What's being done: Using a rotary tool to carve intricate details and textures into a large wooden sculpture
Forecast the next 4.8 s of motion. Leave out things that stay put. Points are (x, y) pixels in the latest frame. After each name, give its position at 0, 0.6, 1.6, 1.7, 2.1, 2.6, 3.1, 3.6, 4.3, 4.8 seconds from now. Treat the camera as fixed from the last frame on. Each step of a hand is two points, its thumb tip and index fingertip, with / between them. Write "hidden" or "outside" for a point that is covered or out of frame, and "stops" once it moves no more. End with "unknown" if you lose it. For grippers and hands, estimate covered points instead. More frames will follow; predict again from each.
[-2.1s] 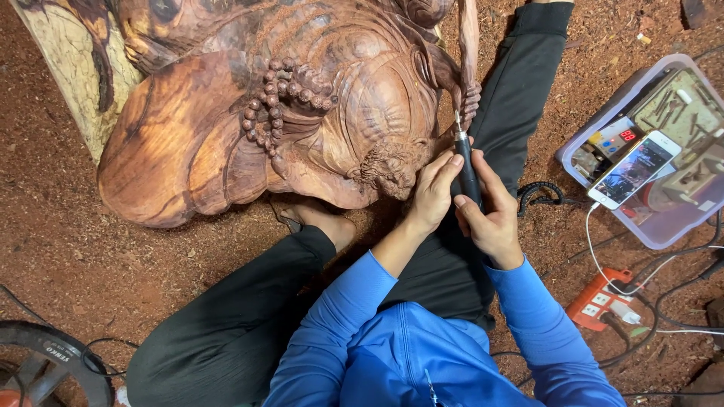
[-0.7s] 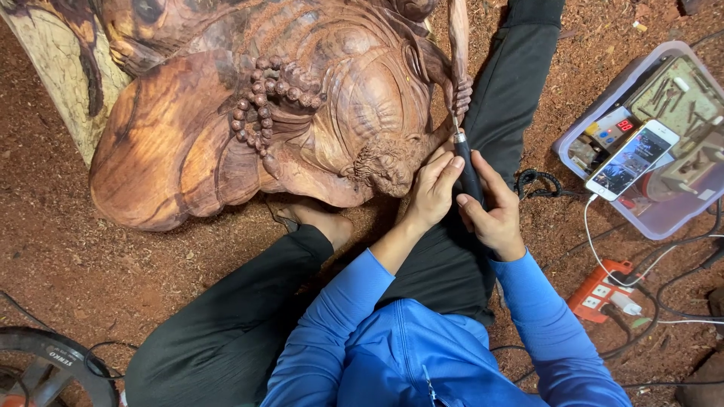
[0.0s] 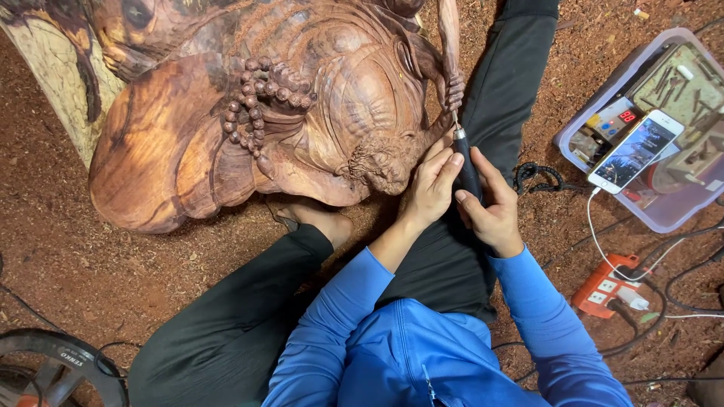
black rotary carving tool: (467, 165) (461, 167) (457, 174) (459, 179) (502, 160) (553, 203) (501, 259) (550, 239) (499, 164) (476, 121)
left hand: (465, 152)/(466, 169) (457, 159)/(463, 166) (449, 164)/(459, 168) (448, 174)/(458, 174) (306, 348)/(305, 353) outside outside outside outside (454, 126)/(478, 139)
right hand: (460, 191)/(476, 148) (457, 194)/(470, 151) (451, 208)/(461, 165) (458, 205)/(470, 161) (494, 202)/(524, 135) (548, 232)/(574, 170) (509, 268)/(495, 240) (554, 237)/(523, 200) (497, 224)/(530, 129) (462, 171)/(491, 106)

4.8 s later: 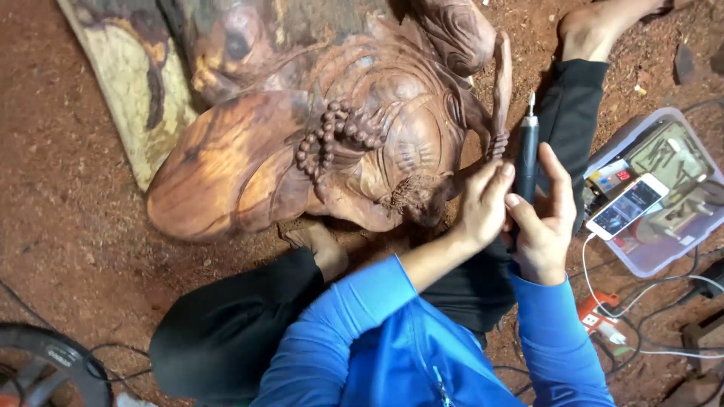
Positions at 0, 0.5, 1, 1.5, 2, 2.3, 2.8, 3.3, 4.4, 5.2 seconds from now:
black rotary carving tool: (526, 162) (466, 168) (456, 152) (454, 145) (455, 144) (456, 141) (458, 143) (457, 141) (464, 166) (458, 154)
left hand: (504, 163)/(519, 176) (465, 161)/(464, 174) (465, 143)/(455, 145) (459, 135)/(450, 139) (456, 136)/(447, 142) (460, 131)/(453, 137) (459, 135)/(452, 141) (459, 133)/(453, 140) (431, 197)/(463, 164) (429, 191)/(456, 151)
right hand: (510, 203)/(543, 152) (457, 198)/(482, 148) (451, 173)/(470, 133) (449, 163)/(466, 125) (451, 164)/(467, 126) (451, 163)/(469, 127) (454, 163)/(471, 125) (455, 160)/(470, 122) (454, 197)/(479, 148) (450, 180)/(467, 134)

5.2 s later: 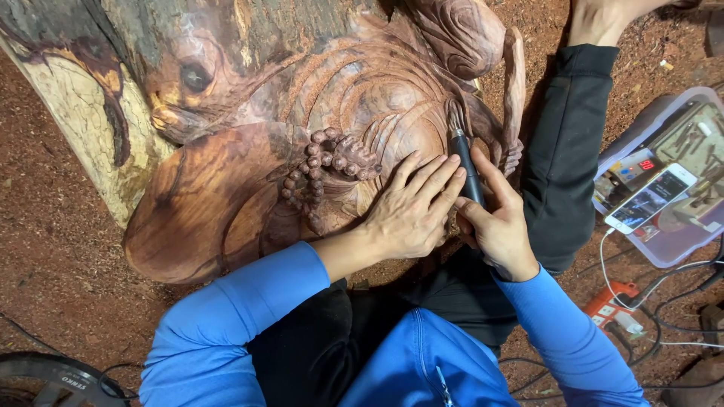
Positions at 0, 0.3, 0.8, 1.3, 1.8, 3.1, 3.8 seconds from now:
left hand: (437, 214)/(466, 171) (446, 218)/(466, 171) (449, 221)/(465, 170) stops

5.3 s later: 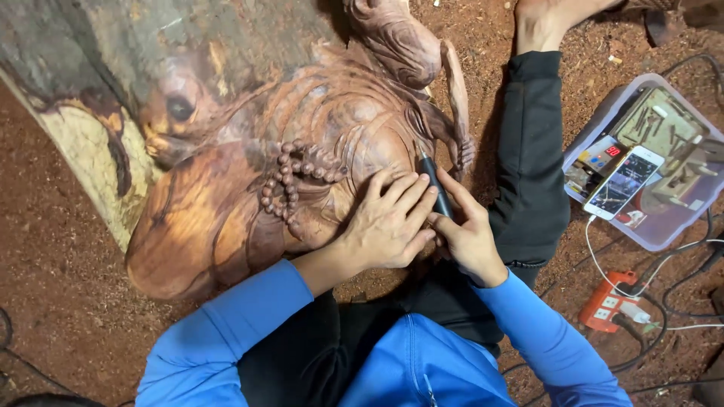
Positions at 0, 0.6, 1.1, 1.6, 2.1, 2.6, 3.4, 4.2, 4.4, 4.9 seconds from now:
black rotary carving tool: (434, 190) (430, 187) (431, 190) (431, 190) (431, 188) (430, 191) (400, 155) (429, 172) stops
left hand: (436, 234)/(437, 189) (427, 221)/(431, 186) (424, 224)/(431, 188) (424, 226)/(432, 189) (423, 224)/(431, 188) (423, 227)/(432, 190) (392, 129)/(415, 136) (426, 149)/(440, 158) (422, 147)/(437, 156) (425, 152)/(439, 162)
right hand: (431, 217)/(436, 170) (426, 212)/(436, 168) (426, 214)/(437, 172) (426, 217)/(439, 175) (423, 214)/(434, 169) (425, 220)/(436, 175) (513, 196)/(518, 207) (640, 148)/(666, 129) (614, 173)/(631, 157) (599, 173)/(607, 176)

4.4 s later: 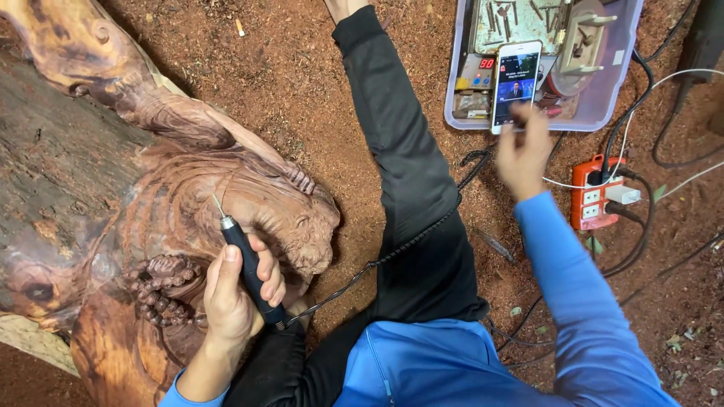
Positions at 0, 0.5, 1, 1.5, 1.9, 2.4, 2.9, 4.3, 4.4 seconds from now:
black rotary carving tool: (249, 266) (253, 267) (259, 277) (266, 276) (272, 276) (270, 290) (273, 291) (255, 266) (263, 264)
left hand: (231, 249)/(258, 243) (237, 251)/(264, 247) (239, 261)/(268, 257) (244, 258)/(271, 255) (250, 261)/(276, 256) (245, 274)/(272, 269) (250, 271)/(280, 266) (238, 250)/(266, 243) (246, 247)/(272, 242)
right hand: (507, 128)/(513, 107) (494, 135)/(502, 134) (362, 86)/(368, 24) (449, 184)/(453, 149) (464, 247)/(474, 211) (455, 280)/(465, 226) (441, 280)/(463, 218) (435, 283)/(462, 222) (439, 294)/(448, 235)

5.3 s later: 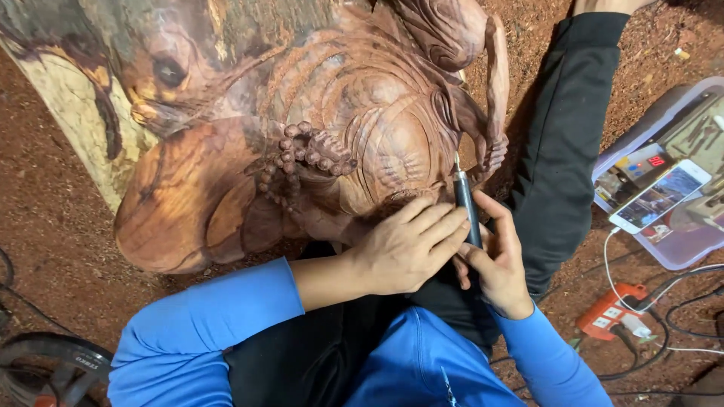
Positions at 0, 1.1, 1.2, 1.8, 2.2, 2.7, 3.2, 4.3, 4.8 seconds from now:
black rotary carving tool: (466, 209) (449, 180) (451, 182) (449, 180) (447, 180) (449, 186) (447, 195) (443, 183) (442, 187)
left hand: (449, 244)/(469, 220) (422, 215)/(451, 178) (423, 215)/(451, 179) (425, 215)/(451, 180) (425, 215)/(448, 178) (423, 216)/(449, 187) (436, 201)/(453, 194) (433, 153)/(463, 169) (433, 156)/(460, 171)
right hand: (462, 244)/(478, 193) (454, 207)/(461, 155) (455, 209)/(463, 158) (453, 211)/(463, 160) (450, 210)/(460, 159) (453, 216)/(462, 166) (439, 244)/(467, 189) (719, 180)/outside (690, 198)/(716, 162)

